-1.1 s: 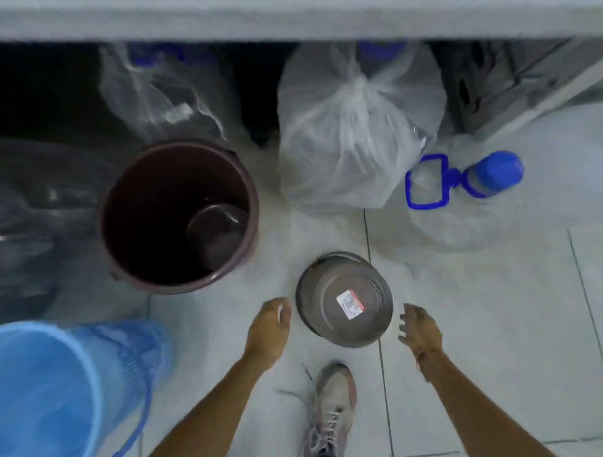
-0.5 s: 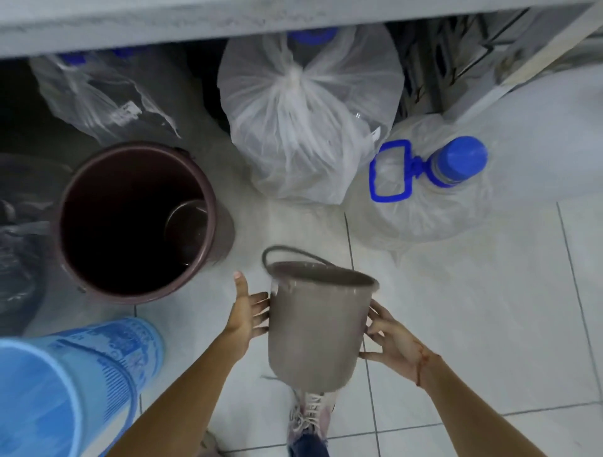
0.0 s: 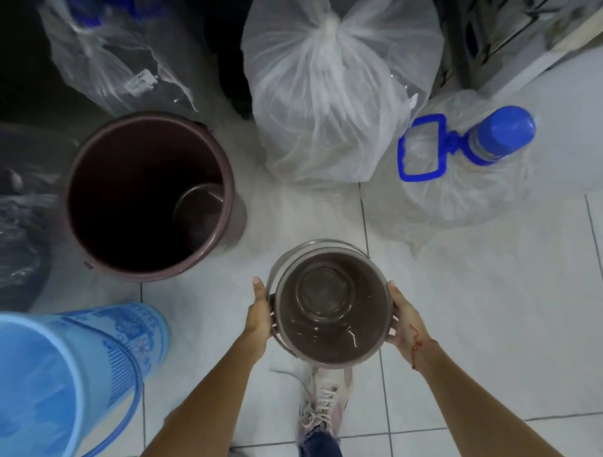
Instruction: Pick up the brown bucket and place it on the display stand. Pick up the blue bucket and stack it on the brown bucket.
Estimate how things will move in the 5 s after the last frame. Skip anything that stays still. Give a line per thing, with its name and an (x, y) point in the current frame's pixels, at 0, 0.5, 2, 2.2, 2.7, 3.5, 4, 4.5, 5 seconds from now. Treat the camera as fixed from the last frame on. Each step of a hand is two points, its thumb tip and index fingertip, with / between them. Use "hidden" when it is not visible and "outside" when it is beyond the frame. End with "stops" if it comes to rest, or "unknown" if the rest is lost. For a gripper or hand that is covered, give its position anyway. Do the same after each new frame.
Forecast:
small gray bucket: (331, 304) (247, 351) (247, 351) (247, 351) (247, 351) (247, 351) (247, 351) (247, 351) hidden
light blue bucket: (66, 377) (66, 377) (66, 377) (66, 377) (66, 377) (66, 377) (51, 390) outside hidden
left hand: (258, 277)/(288, 294) (74, 250)/(101, 264) unknown
right hand: (388, 284)/(369, 297) (209, 219)/(235, 228) unknown

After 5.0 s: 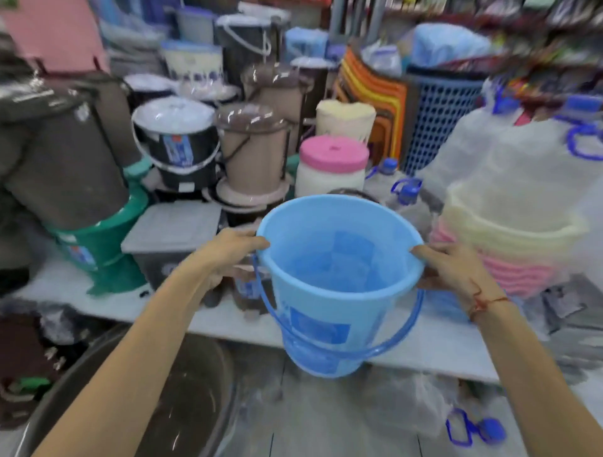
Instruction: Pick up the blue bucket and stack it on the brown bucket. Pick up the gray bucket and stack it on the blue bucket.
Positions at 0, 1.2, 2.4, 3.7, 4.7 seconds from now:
small gray bucket: hidden hidden outside (398, 184) (369, 233)
light blue bucket: (337, 278) (374, 216) (374, 216) (374, 216) (373, 227)
left hand: (269, 243)/(275, 242) (364, 228)/(369, 222) outside (362, 159)/(365, 170) (339, 220)/(331, 215)
right hand: (412, 251)/(406, 255) (419, 251)/(418, 248) outside (441, 185)/(437, 185) (403, 237)/(408, 232)

